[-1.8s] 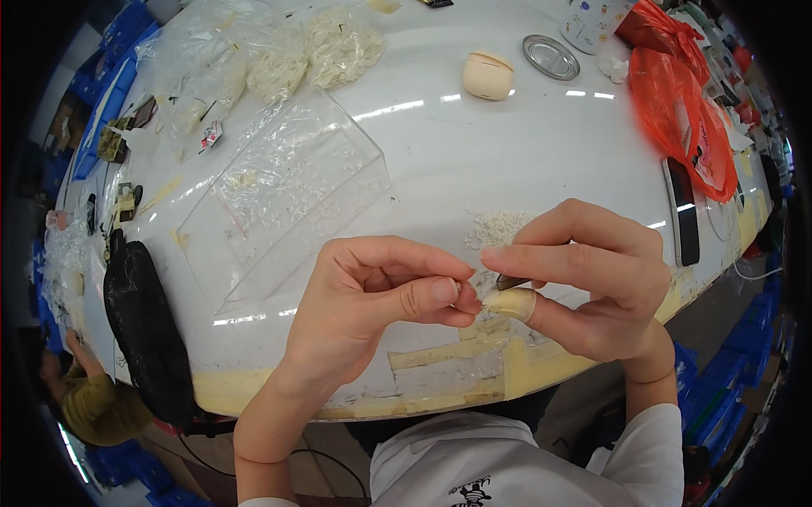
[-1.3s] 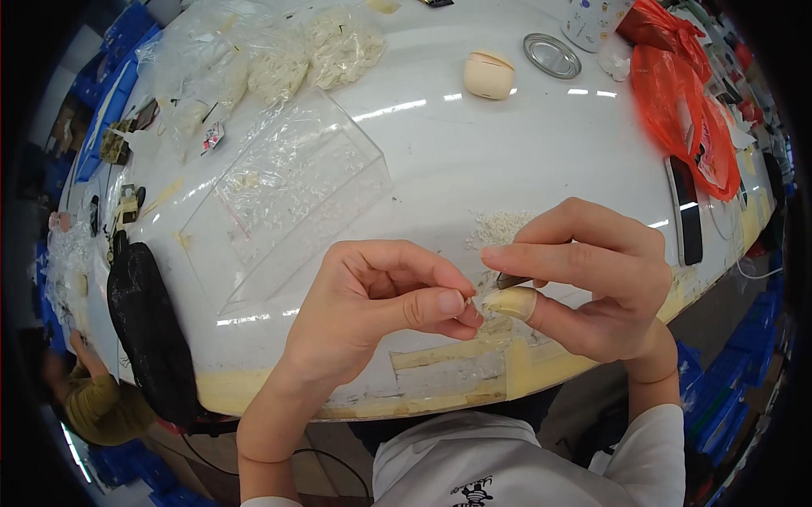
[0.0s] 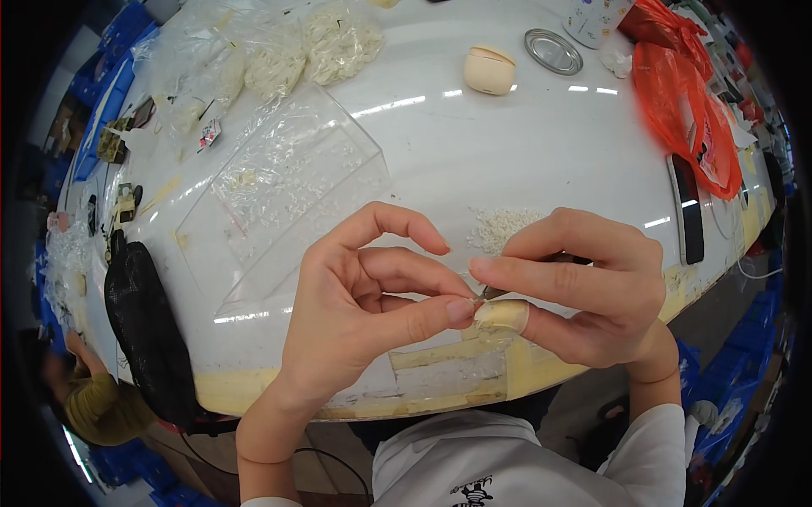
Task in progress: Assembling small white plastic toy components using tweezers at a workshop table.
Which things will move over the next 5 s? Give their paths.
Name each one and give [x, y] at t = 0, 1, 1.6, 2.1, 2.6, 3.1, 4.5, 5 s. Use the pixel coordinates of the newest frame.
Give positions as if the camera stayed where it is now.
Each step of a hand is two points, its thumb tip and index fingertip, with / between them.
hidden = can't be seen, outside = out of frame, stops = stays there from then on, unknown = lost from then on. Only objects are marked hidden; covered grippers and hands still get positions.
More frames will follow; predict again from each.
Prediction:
metal tweezers: [543, 262] [572, 264] [612, 273] [524, 274] [554, 252] [556, 258] [502, 289] [504, 284]
tiny white plastic part: hidden hidden hidden [479, 272] [481, 282] [489, 290] [486, 294] [481, 293]
left hand: [467, 310]/[437, 245] [332, 219]/[328, 199] [493, 282]/[497, 270] [472, 278]/[468, 231] [463, 295]/[447, 212] [467, 302]/[439, 203] [470, 307]/[431, 215] [464, 300]/[435, 218]
right hand: [501, 315]/[478, 273] [545, 300]/[544, 246] [595, 302]/[599, 253] [529, 299]/[506, 255] [519, 296]/[486, 255] [510, 302]/[489, 259] [499, 313]/[483, 267] [499, 310]/[485, 259]

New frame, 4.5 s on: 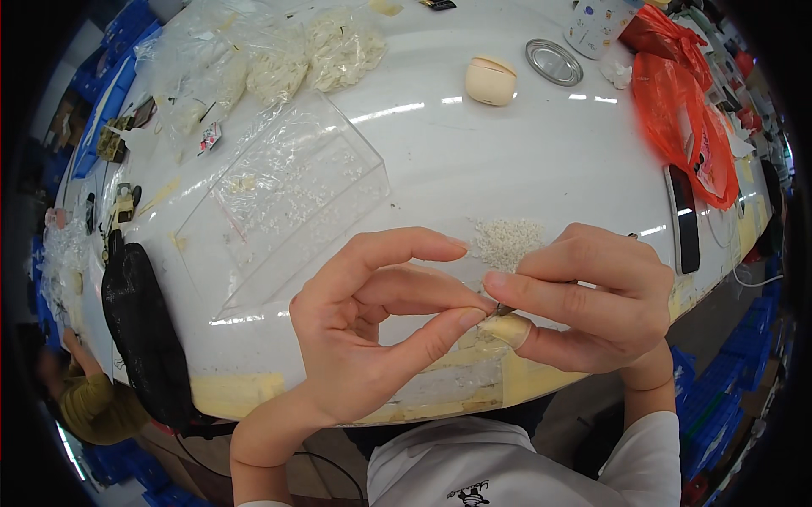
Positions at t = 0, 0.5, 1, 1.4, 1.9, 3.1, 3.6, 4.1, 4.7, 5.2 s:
metal tweezers: [505, 308] [507, 304] [507, 308] [521, 318] [623, 259] [534, 312] [546, 303] [575, 268] [572, 282] [563, 278]
tiny white plastic part: [490, 313] [486, 313] [483, 309] [438, 290] [433, 290] [505, 330] [504, 317] [507, 316] [508, 318] [501, 323]
left hand: [474, 324]/[440, 239] [469, 318]/[444, 242] [464, 317]/[448, 255] [421, 298]/[406, 253] [419, 310]/[402, 255] [457, 344]/[473, 389] [483, 341]/[452, 298] [491, 326]/[462, 241] [493, 327]/[466, 233] [490, 326]/[461, 221]
right hand: [501, 330]/[488, 288] [501, 328]/[490, 281] [503, 331]/[488, 287] [468, 362]/[458, 327] [463, 347]/[455, 320] [523, 335]/[505, 298] [531, 335]/[515, 293] [525, 315]/[513, 285] [526, 319]/[514, 294] [520, 323]/[504, 295]

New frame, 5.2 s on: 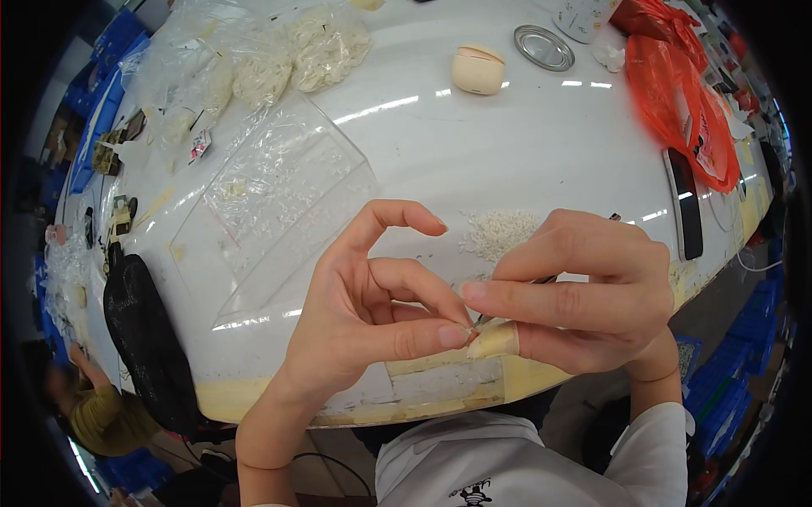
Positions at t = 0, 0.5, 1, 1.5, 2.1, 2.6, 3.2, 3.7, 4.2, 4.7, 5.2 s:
metal tweezers: [543, 280] [537, 280] [534, 279] [534, 275] [574, 280] [690, 270] [657, 267] [604, 279] hidden hidden hidden
right hand: [496, 331]/[472, 302] [490, 334]/[464, 301] [484, 332]/[460, 299] [481, 333]/[462, 296] [549, 316]/[543, 261] [657, 301]/[678, 247] [623, 300]/[634, 246] [554, 304]/[555, 253] [562, 271]/[563, 252] [551, 457]/[558, 450] [586, 454]/[592, 446]

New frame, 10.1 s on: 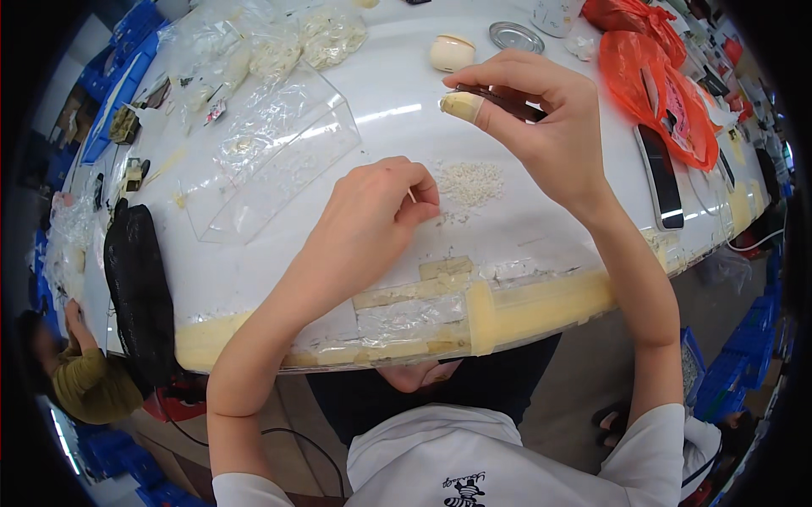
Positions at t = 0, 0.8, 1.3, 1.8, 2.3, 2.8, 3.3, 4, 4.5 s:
metal tweezers: [502, 103] [446, 154] [444, 156] [438, 157] [440, 154] [464, 143] [467, 142] [433, 153] [463, 147]
tiny white plastic part: hidden [417, 159] [425, 164] [421, 162] [412, 150] [402, 149] [403, 150] [411, 156] [405, 160]
left hand: [419, 216]/[425, 209] [410, 163]/[413, 152] [409, 171]/[400, 129] [405, 175]/[385, 120] [401, 159]/[391, 138] [389, 155]/[388, 138] [391, 159]/[389, 136] [394, 183]/[369, 129] [386, 189]/[366, 124]
right hand: [469, 111]/[457, 90] [453, 178]/[422, 140] [452, 176]/[426, 139] [445, 178]/[421, 141] [436, 174]/[421, 142] [422, 175]/[408, 152] [425, 173]/[409, 150] [440, 173]/[415, 137] [438, 178]/[412, 152]

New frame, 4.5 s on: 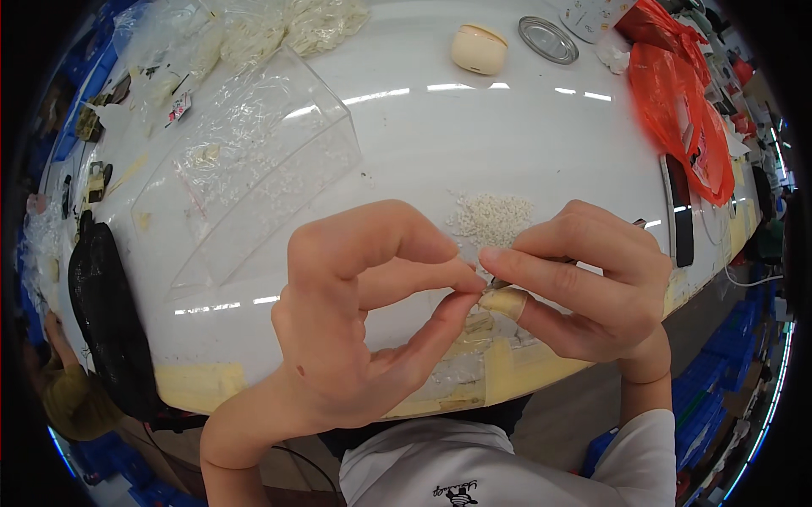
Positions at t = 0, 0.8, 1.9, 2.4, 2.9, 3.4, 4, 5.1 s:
metal tweezers: [558, 261] [494, 291] [549, 273] [518, 301] [595, 266] [586, 269] [568, 266] [548, 285]
tiny white plastic part: [485, 292] [474, 298] [480, 310] [440, 282] hidden hidden hidden hidden
left hand: [435, 304]/[437, 245] [437, 306]/[426, 245] [439, 310]/[399, 258] [402, 285]/[371, 219] [339, 214]/[350, 200] [367, 224]/[370, 208] [403, 233]/[406, 211] [498, 298]/[492, 236]
right hand: [510, 291]/[486, 262] [502, 294]/[481, 269] [497, 313]/[487, 281] [508, 321]/[500, 278] [576, 288]/[578, 239] [579, 284]/[577, 241] [562, 284]/[556, 243] [537, 309]/[528, 263]

